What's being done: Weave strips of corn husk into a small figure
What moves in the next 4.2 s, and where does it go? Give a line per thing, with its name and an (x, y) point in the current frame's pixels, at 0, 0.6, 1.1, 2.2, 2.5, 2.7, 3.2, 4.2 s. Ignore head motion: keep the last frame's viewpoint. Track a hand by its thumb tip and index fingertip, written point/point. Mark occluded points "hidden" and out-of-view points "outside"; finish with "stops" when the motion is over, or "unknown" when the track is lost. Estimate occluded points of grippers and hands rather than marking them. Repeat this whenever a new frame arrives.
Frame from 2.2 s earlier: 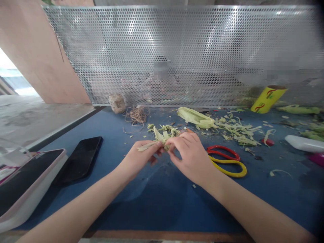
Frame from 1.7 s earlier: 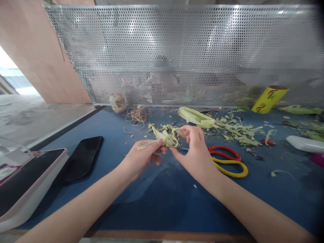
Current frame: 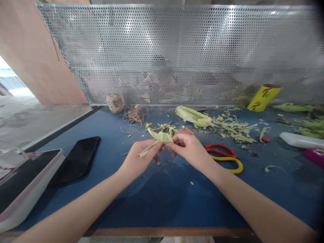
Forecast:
pale green woven corn husk strips: (164, 140) (162, 141) (161, 140) (154, 137) (163, 140) (165, 141) (167, 139) (161, 142)
left hand: (164, 144)/(166, 152) (161, 139)/(162, 144) (171, 151)/(169, 142) (157, 135)/(155, 136) (168, 149)/(168, 144) (162, 143)/(169, 145) (162, 140)/(156, 146) (167, 147)/(167, 146)
right hand: (165, 145)/(169, 147) (166, 150)/(171, 152) (168, 153)/(172, 156) (168, 157)/(169, 156) (161, 154)/(159, 137) (164, 151)/(160, 139) (164, 146)/(166, 143) (162, 156)/(166, 130)

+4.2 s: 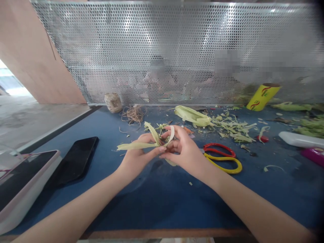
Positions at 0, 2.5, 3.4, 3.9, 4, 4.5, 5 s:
left hand: (165, 148)/(165, 146) (155, 142)/(154, 127) (157, 141)/(156, 145) (167, 156)/(167, 150) (166, 156)/(166, 154) (167, 153)/(170, 155) (163, 145)/(160, 149)
right hand: (160, 157)/(164, 130) (157, 152)/(160, 151) (163, 151)/(167, 156) (164, 155)/(161, 152) (165, 155)/(162, 152) (167, 156)/(164, 149) (168, 136)/(174, 127)

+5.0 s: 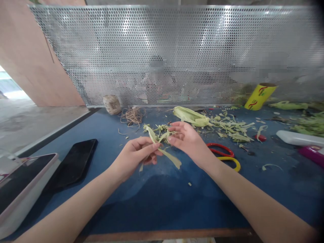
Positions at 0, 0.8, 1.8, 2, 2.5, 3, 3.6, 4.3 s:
pale green woven corn husk strips: (158, 145) (154, 141) (163, 144) (161, 145) (165, 144) (165, 143) (160, 147) (157, 148)
left hand: (161, 146)/(159, 151) (148, 132)/(151, 143) (163, 147)/(165, 138) (157, 140)/(155, 152) (167, 158)/(163, 141) (165, 155)/(163, 147) (167, 151)/(166, 153) (164, 152)/(163, 151)
right hand: (167, 138)/(172, 128) (166, 148)/(165, 152) (163, 147)/(166, 151) (161, 150)/(163, 154) (161, 149)/(165, 150) (167, 140)/(166, 146) (163, 145)/(167, 150) (163, 157)/(167, 157)

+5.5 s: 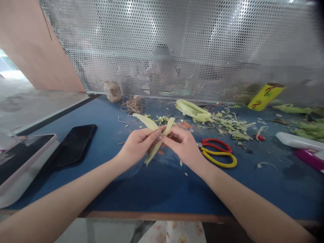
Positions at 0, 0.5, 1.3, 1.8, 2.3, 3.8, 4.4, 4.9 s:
pale green woven corn husk strips: (159, 134) (163, 136) (166, 135) (162, 139) (159, 134) (159, 139) (160, 143) (159, 136)
left hand: (163, 134)/(167, 131) (167, 141)/(170, 130) (168, 139)/(171, 137) (168, 144)/(169, 145) (161, 133)/(164, 137) (165, 136)/(163, 141) (167, 146)/(168, 143) (164, 141)/(160, 137)
right hand: (161, 137)/(160, 138) (163, 138)/(163, 138) (166, 133)/(166, 140) (165, 135)/(171, 140) (166, 140)/(169, 139) (162, 141)/(164, 143) (165, 141)/(169, 138) (168, 156)/(163, 158)

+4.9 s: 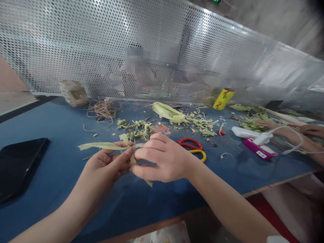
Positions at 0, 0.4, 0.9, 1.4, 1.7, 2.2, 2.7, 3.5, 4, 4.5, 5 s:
pale green woven corn husk strips: (132, 148) (131, 154) (129, 155) (133, 155) (130, 152) (141, 144) (144, 143) (144, 147) (147, 156) stops
left hand: (137, 153)/(133, 148) (142, 158)/(138, 159) (139, 159)/(138, 156) (139, 160)/(137, 155) (136, 157)/(135, 152) (146, 147)/(145, 145) (148, 147)/(147, 146) (146, 150)/(146, 150) (155, 161)/(154, 161) (153, 163)/(156, 161) (152, 157)/(151, 162)
right hand: (142, 168)/(137, 172) (138, 181)/(138, 180) (143, 171)/(136, 170) (142, 162)/(140, 162) (142, 160)/(138, 161) (145, 164)/(144, 165) (154, 139)/(153, 134) (157, 151)/(147, 154) (151, 159)/(147, 158) (151, 157)/(156, 153) (156, 148)/(161, 151)

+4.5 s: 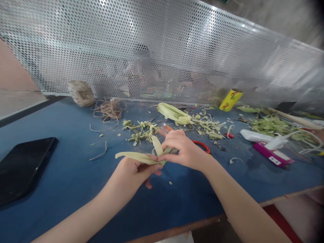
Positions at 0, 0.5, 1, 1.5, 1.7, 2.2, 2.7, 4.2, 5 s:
pale green woven corn husk strips: (157, 159) (156, 160) (153, 158) (154, 156) (156, 158) (155, 157) (151, 155) (156, 160) (156, 156)
left hand: (161, 167)/(164, 164) (160, 160)/(159, 165) (159, 165)/(156, 172) (158, 158)/(156, 163) (158, 158)/(156, 160) (156, 157)/(151, 164) (156, 163)/(153, 172) (160, 158)/(160, 172) (157, 157)/(160, 168)
right hand: (159, 160)/(163, 156) (165, 151)/(169, 154) (161, 159)/(156, 164) (167, 142)/(155, 151) (167, 142)/(160, 149) (166, 156)/(165, 160) (158, 151)/(153, 160) (165, 160)/(150, 162) (161, 160)/(159, 162)

